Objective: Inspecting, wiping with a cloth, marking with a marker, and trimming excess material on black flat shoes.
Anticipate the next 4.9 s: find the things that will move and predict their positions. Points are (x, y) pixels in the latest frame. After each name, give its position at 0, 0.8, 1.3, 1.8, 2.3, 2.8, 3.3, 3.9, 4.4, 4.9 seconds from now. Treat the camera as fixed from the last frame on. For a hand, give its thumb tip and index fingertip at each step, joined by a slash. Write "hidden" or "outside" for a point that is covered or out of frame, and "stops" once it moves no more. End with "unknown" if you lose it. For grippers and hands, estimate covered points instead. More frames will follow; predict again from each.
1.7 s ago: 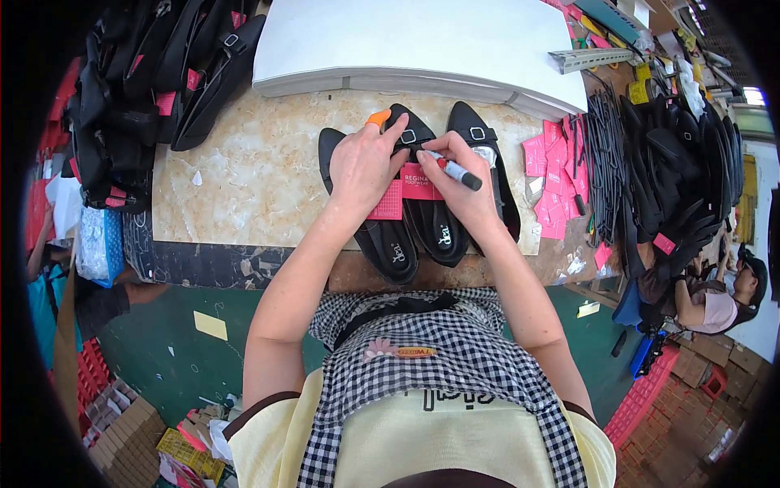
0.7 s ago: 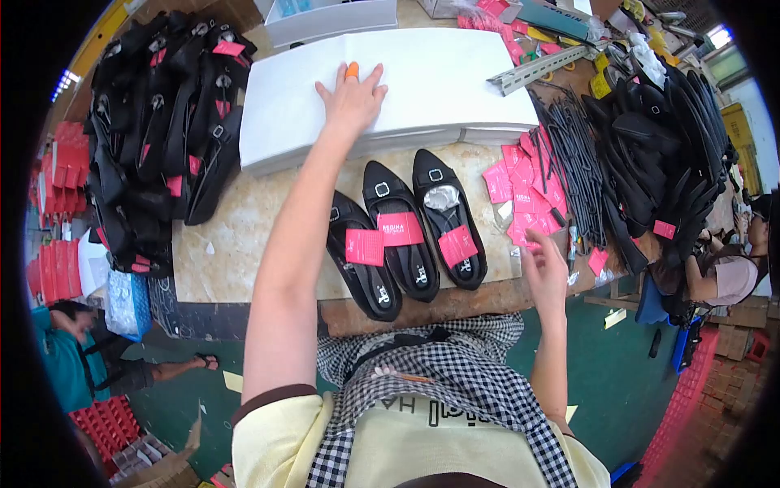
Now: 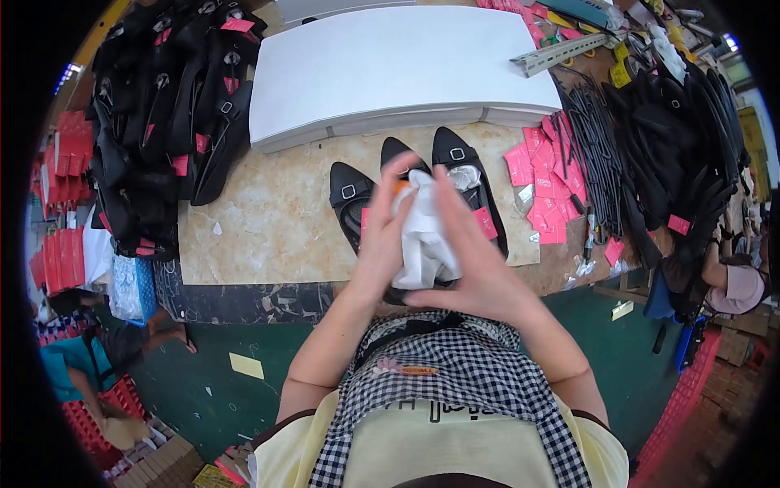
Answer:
black buckled flat shoe with pink tag: (355, 217) (355, 217) (355, 217) (355, 217) (363, 232) (374, 227) (331, 219) (349, 202) (370, 185) (357, 177)
black buckled flat shoe with pink tag: (396, 156) (418, 209) (422, 198) stops
white tissue paper sheet: (424, 234) (404, 186) (413, 180) stops
white tissue paper sheet: (400, 63) (400, 63) (389, 72) (393, 246) (368, 235) (356, 212) (326, 186) (343, 169) (365, 152) (351, 149)
thin black plastic stick: hidden hidden hidden hidden hidden hidden hidden (564, 141) (555, 176) (394, 195)
left hand: (410, 189)/(399, 154) (468, 283)/(440, 243) (450, 110)/(441, 101) (383, 206)/(374, 173) (443, 317)/(408, 266) (390, 287)/(366, 247) (295, 239)/(342, 216) (294, 226)/(364, 207) (332, 200)/(392, 191) (314, 205)/(366, 186)
right hand: (439, 247)/(450, 171) (416, 184)/(416, 144) (501, 223)/(514, 183) (413, 277)/(404, 194) (374, 221)/(367, 213) (374, 194)/(374, 158) (588, 171)/(586, 159) (570, 153)/(563, 140) (526, 198)/(529, 189) (417, 249)/(402, 216)

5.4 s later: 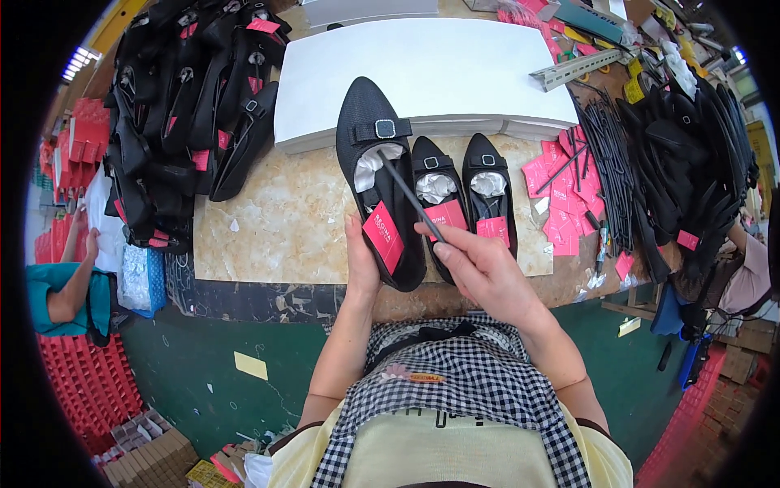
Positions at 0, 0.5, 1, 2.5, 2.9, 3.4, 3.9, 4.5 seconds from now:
black buckled flat shoe with pink tag: (380, 189) (385, 208) (367, 216) (329, 232) stops
black buckled flat shoe with pink tag: (440, 205) (440, 205) (440, 205) (394, 205) (383, 212) (400, 215) (382, 219) (382, 219)
black buckled flat shoe with pink tag: (490, 199) (490, 199) (490, 199) (490, 199) (490, 199) (490, 199) (486, 219) (445, 199)
white tissue paper sheet: (434, 187) (434, 187) (434, 187) (387, 181) (371, 182) (394, 179) (383, 188) (383, 188)
white tissue paper sheet: (375, 165) (377, 176) (349, 185) (318, 203) stops
thin black plastic stick: (411, 198) (401, 195) (368, 214) (322, 236) stops
thin black plastic stick: hidden hidden hidden (432, 211) (430, 213) (396, 216) (378, 226) (378, 226)
left hand: (330, 216)/(389, 198) (354, 234)/(399, 215) (340, 235)/(378, 226) (364, 223)/(401, 216) (352, 229)/(387, 208) (381, 225)/(405, 225) (454, 223)/(448, 203) (420, 219)/(437, 210)
right hand: (441, 250)/(426, 231) (410, 223)/(410, 192) (456, 225)/(445, 196) (455, 253)/(438, 227) (438, 244)/(429, 219) (498, 234)/(489, 211) (623, 217)/(625, 219) (486, 254)/(481, 231)

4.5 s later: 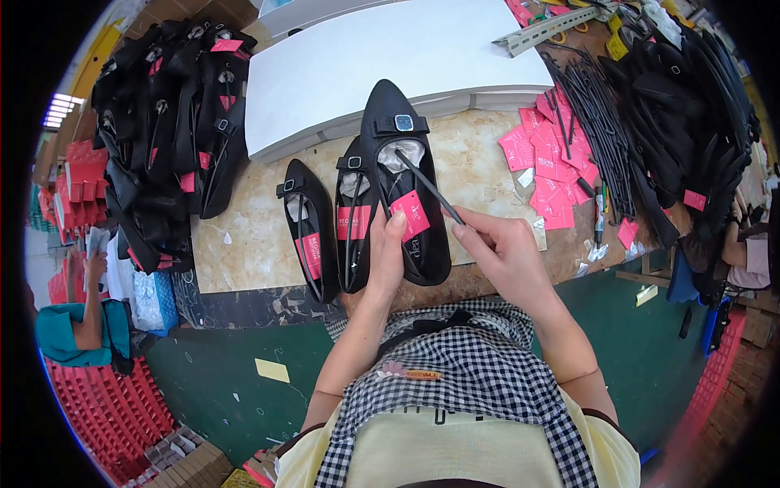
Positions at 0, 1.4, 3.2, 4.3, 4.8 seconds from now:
black buckled flat shoe: hidden hidden hidden (425, 164) (464, 194)
thin black plastic stick: (430, 188) (420, 171) hidden hidden hidden
left hand: (388, 209)/(410, 197) (399, 214)/(433, 198) (193, 172)/(183, 167) (343, 217)/(357, 210) (322, 163)/(302, 153)
right hand: (457, 237)/(451, 214) (425, 205)/(427, 181) unknown

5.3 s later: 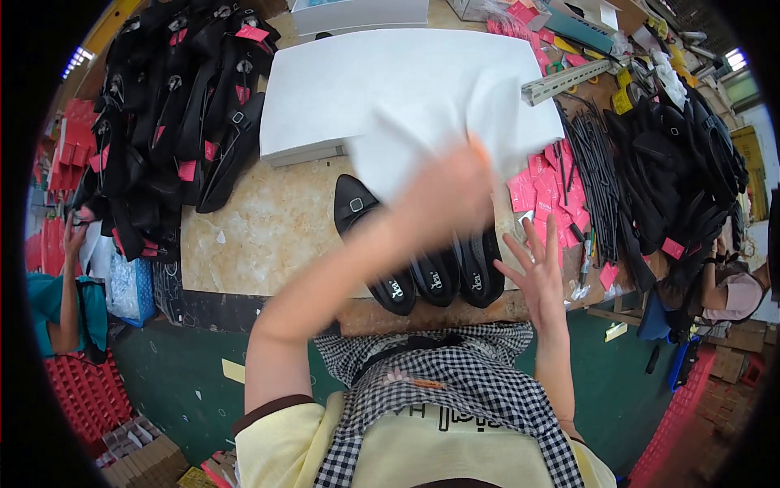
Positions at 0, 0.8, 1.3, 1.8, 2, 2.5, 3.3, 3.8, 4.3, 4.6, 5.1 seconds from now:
black buckled flat shoe: (479, 260) (470, 220) (468, 227) (470, 237) (471, 234) (471, 234) (470, 237) (469, 237) (472, 237) (473, 237) (468, 226)
marker pen: (586, 254) (586, 254) (586, 254) (586, 254) (590, 254) (545, 224) (489, 210) (491, 211) (489, 211) (492, 208) (452, 226)
white tissue paper sheet: (433, 140) (478, 254) (464, 205) stops
left hand: (483, 204)/(476, 193) (498, 311)/(483, 298) (493, 311)/(472, 306) (455, 210)/(457, 165) (452, 207)/(456, 171) (451, 201)/(457, 165) (455, 201)/(460, 169) (456, 200)/(460, 168) (457, 201)/(460, 168) (458, 200)/(461, 167) (358, 225)/(346, 178)
right hand: (539, 257)/(542, 216) (489, 256)/(482, 233) (459, 201)/(474, 173) (590, 252)/(596, 258) (580, 255)/(596, 253) (523, 218)/(533, 214) (468, 196)/(479, 198) (470, 197)/(481, 200) (469, 195)/(481, 198) (469, 196)/(481, 197) (432, 220)/(436, 205)

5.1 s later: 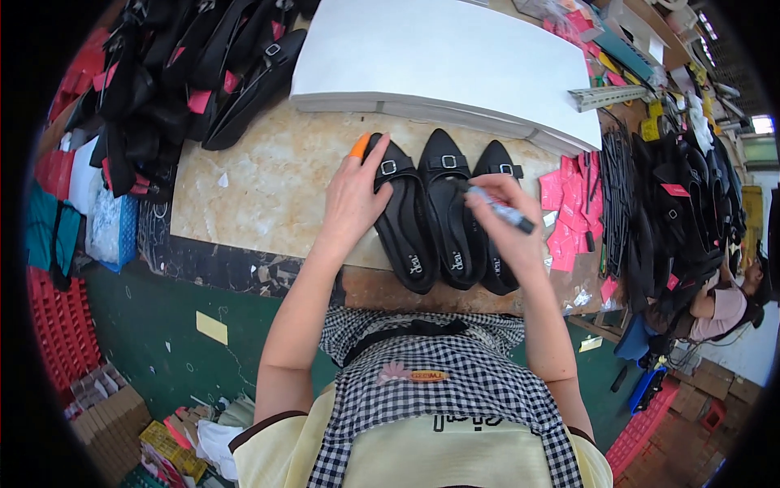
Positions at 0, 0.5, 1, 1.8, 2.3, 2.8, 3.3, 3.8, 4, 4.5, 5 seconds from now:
black buckled flat shoe: (402, 217) (401, 218) (401, 220) (403, 210) (403, 210) (403, 210) (403, 210) (403, 210) (403, 210) (403, 210) (388, 210)
black buckled flat shoe: (450, 212) (450, 212) (450, 212) (450, 212) (450, 212) (450, 212) (448, 194) (456, 206) (470, 207) stops
marker pen: (500, 209) (426, 198) (423, 196) (591, 250) (586, 268) stops
white tissue paper sheet: (445, 59) (445, 59) (445, 59) (445, 59) (436, 49) (486, 304) (448, 223) (437, 175) (449, 175) stops
white tissue paper sheet: hidden hidden hidden hidden hidden (462, 60) (462, 60) (462, 60) (458, 58) (515, 244) (425, 183)
left hand: (385, 189)/(384, 137) (387, 187)/(384, 139) (386, 187)/(383, 140) (369, 227)/(347, 193) (458, 47)/(443, 24) (507, 293)/(507, 283) (486, 284)/(467, 278) (472, 282)/(457, 274) (474, 70)/(464, 44) (519, 283)/(518, 266) (428, 255)/(419, 254)
right hand: (473, 198)/(478, 185) (406, 194)/(415, 181) (402, 189)/(411, 179) (586, 232)/(583, 245) (582, 274)/(589, 270) (490, 273)/(470, 254) (469, 229)/(461, 213) (446, 177)/(458, 140) (476, 207)/(489, 172) (542, 237)/(506, 219) (426, 197)/(419, 173)

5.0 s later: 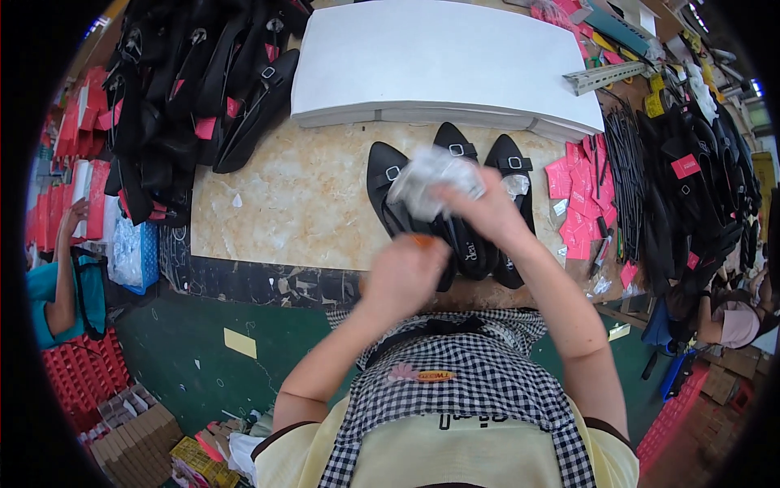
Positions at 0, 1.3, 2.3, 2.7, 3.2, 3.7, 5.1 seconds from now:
black buckled flat shoe: (400, 213) (379, 207) (388, 175) (319, 204) stops
black buckled flat shoe: (466, 226) (466, 226) (466, 226) (466, 226) (440, 197) (415, 174) (395, 194)
white tissue paper sheet: (455, 173) (455, 173) (455, 173) (455, 173) (440, 164) (412, 142) hidden
white tissue paper sheet: (433, 183) (373, 165) (384, 133) hidden hidden hidden hidden
thin black plastic stick: hidden hidden hidden hidden (608, 201) (509, 237) hidden
left hand: (442, 254)/(433, 253) (351, 216)/(398, 215) (359, 215)/(398, 190) (339, 194)/(300, 168) (394, 202)/(437, 209) (365, 189)/(405, 176) (479, 224)/(473, 200)
right hand: (433, 197)/(425, 174) (621, 182)/(621, 186) (430, 205)/(437, 179) (609, 177)/(617, 181) (612, 200)/(599, 180) (505, 233)/(505, 210) (586, 118)/(595, 123)

